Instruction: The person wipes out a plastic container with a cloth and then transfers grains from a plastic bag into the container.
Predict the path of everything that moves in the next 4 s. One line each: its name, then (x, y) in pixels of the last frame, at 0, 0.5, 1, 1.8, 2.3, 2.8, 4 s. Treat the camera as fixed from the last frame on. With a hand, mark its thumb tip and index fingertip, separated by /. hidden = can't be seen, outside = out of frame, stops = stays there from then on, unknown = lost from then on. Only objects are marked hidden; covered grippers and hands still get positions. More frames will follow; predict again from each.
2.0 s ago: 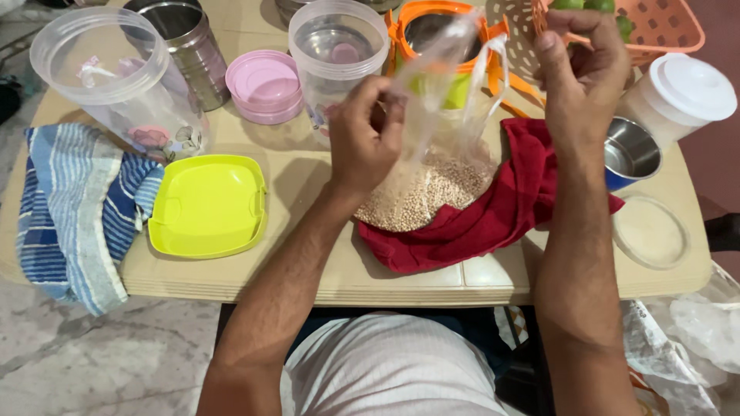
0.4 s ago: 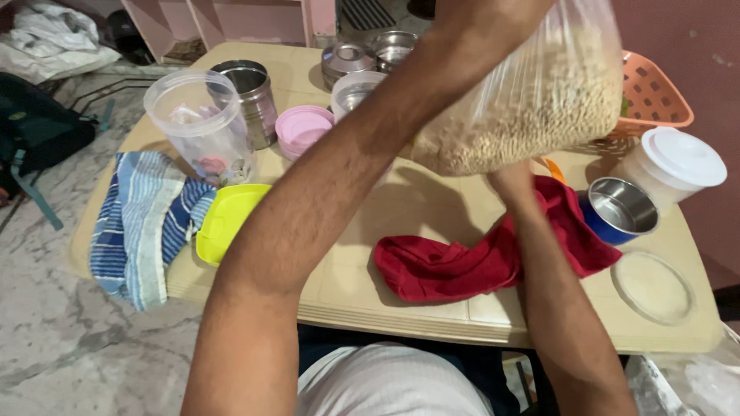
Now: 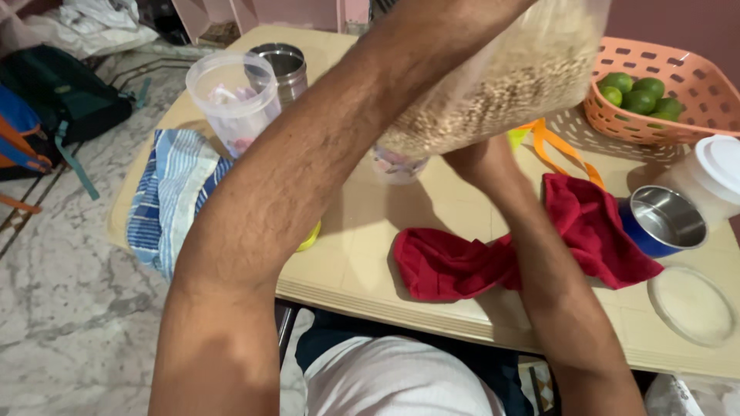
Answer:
clear plastic grain bag: (503, 81) (553, 83) (613, 87) (558, 97) (564, 85) (637, 90) (582, 68)
small clear floral plastic container: (400, 156) (440, 155) stops
right hand: (435, 127)/(437, 105) (484, 198)/(493, 165) (654, 90)/(587, 39) (629, 79)/(570, 46) (639, 61)/(587, 28) (616, 168)/(596, 110) (620, 112)/(592, 52)

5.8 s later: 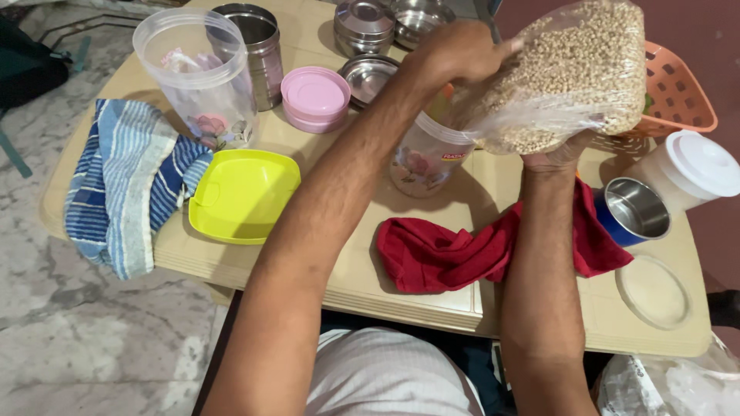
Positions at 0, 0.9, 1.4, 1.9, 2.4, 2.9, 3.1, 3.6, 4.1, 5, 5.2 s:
clear plastic grain bag: (561, 81) (557, 81) (557, 76) (558, 71) (553, 57) (556, 58) (561, 60) (560, 61) (561, 67) (559, 65) (565, 56)
left hand: (521, 30)/(488, 32) (508, 32)/(503, 34) (502, 45)/(499, 51) (504, 96)/(491, 73) (497, 44)/(492, 44) (497, 46)/(493, 48) (502, 50)/(497, 47) (500, 55)/(493, 52) (504, 65)/(492, 53) (504, 78)/(496, 64) (500, 66)/(491, 68)
right hand: (599, 122)/(573, 63) (590, 111)/(568, 52) (579, 85)/(556, 48) (578, 86)/(555, 46) (576, 56)/(564, 21) (572, 64)/(566, 28) (576, 67)/(569, 30) (577, 71)/(574, 35) (579, 78)/(575, 40) (575, 69)/(570, 32) (580, 69)/(581, 22)

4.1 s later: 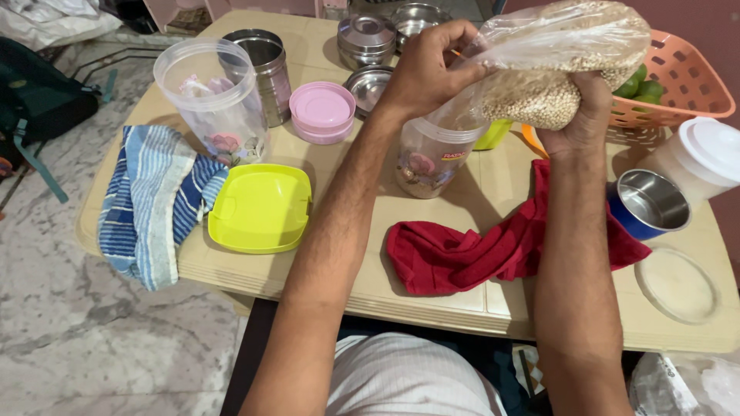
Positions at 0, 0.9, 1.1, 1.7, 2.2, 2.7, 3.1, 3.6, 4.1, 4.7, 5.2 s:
clear plastic grain bag: (553, 65) (551, 63) (555, 54) (545, 71) (528, 82) (526, 72) (536, 67) (533, 69) (514, 64) (521, 70) (517, 54)
left hand: (495, 68)/(483, 57) (498, 80)/(488, 67) (492, 68)/(484, 71) (493, 65)/(479, 63) (499, 73)/(478, 63) (480, 75)/(468, 54) (491, 79)/(502, 23) (490, 82)/(502, 38) (475, 13)/(469, 11) (473, 68)/(478, 55) outside/(450, 33)
right hand: (572, 74)/(565, 38) (567, 66)/(560, 31) (572, 65)/(569, 20) (588, 43)/(562, 26) (577, 50)/(553, 29) (563, 40)/(552, 17) (572, 27)/(571, 2) (559, 41)/(565, 7) (565, 30)/(556, 9) (571, 30)/(556, 8) (593, 9)/(571, 4)

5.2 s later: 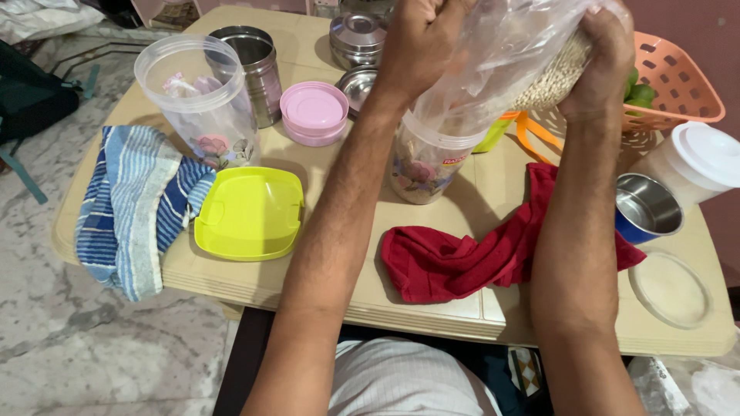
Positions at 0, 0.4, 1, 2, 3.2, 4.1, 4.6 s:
clear plastic grain bag: (515, 58) (518, 53) (481, 60) (478, 47) (468, 56) (463, 57) (461, 72)
left hand: outside/(446, 35) (522, 55)/outside outside outside (446, 7)/(436, 4) outside/(436, 3) (450, 21)/(446, 6)
right hand: (590, 13)/(567, 7) (584, 7)/outside (510, 39)/(494, 22) (495, 84)/(495, 57) (508, 58)/(503, 43) (505, 90)/(500, 75) (516, 53)/(503, 9)

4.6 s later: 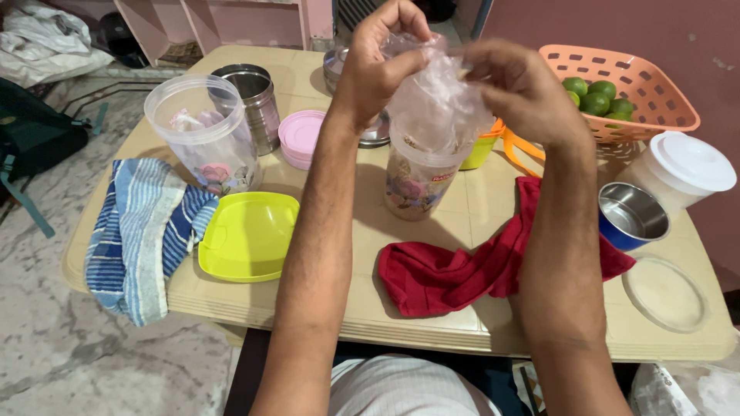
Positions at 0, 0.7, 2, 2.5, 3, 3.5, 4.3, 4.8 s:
clear plastic grain bag: (437, 98) (443, 97) (445, 85) (443, 77) (438, 64) (442, 76) (439, 86) (430, 88)
left hand: (423, 53)/(418, 41) (439, 67)/(433, 38) (425, 38)/(432, 26) (430, 53)/(432, 19) (400, 7)/outside (445, 37)/(444, 21) (447, 23)/(417, 21) (448, 45)/(427, 28)
right hand: (486, 79)/(469, 41) (494, 49)/(507, 33) (527, 23)/outside (499, 56)/(510, 15) (489, 46)/outside (463, 69)/outside (473, 74)/(472, 72) (460, 87)/(461, 84)

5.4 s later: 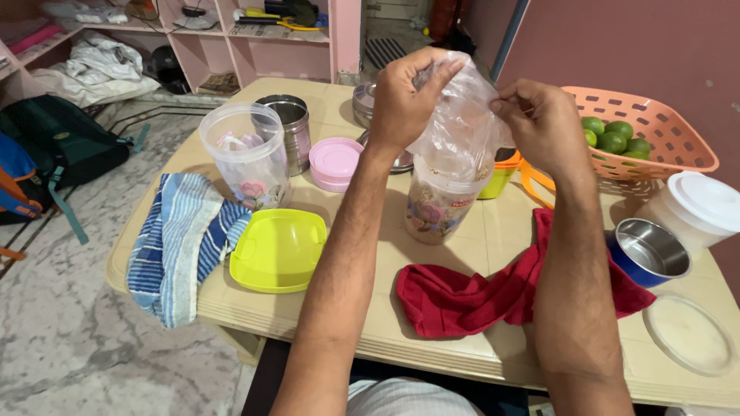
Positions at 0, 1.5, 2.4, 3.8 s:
clear plastic grain bag: (457, 118) (458, 107) (465, 92) (479, 85)
left hand: (457, 66)/(457, 68) (410, 41)/(424, 39) (418, 42)/(414, 56) (395, 33)/(398, 17)
right hand: (496, 105)/(495, 104) (536, 67)/(528, 74) (517, 84)/(510, 88) (575, 61)/(609, 29)

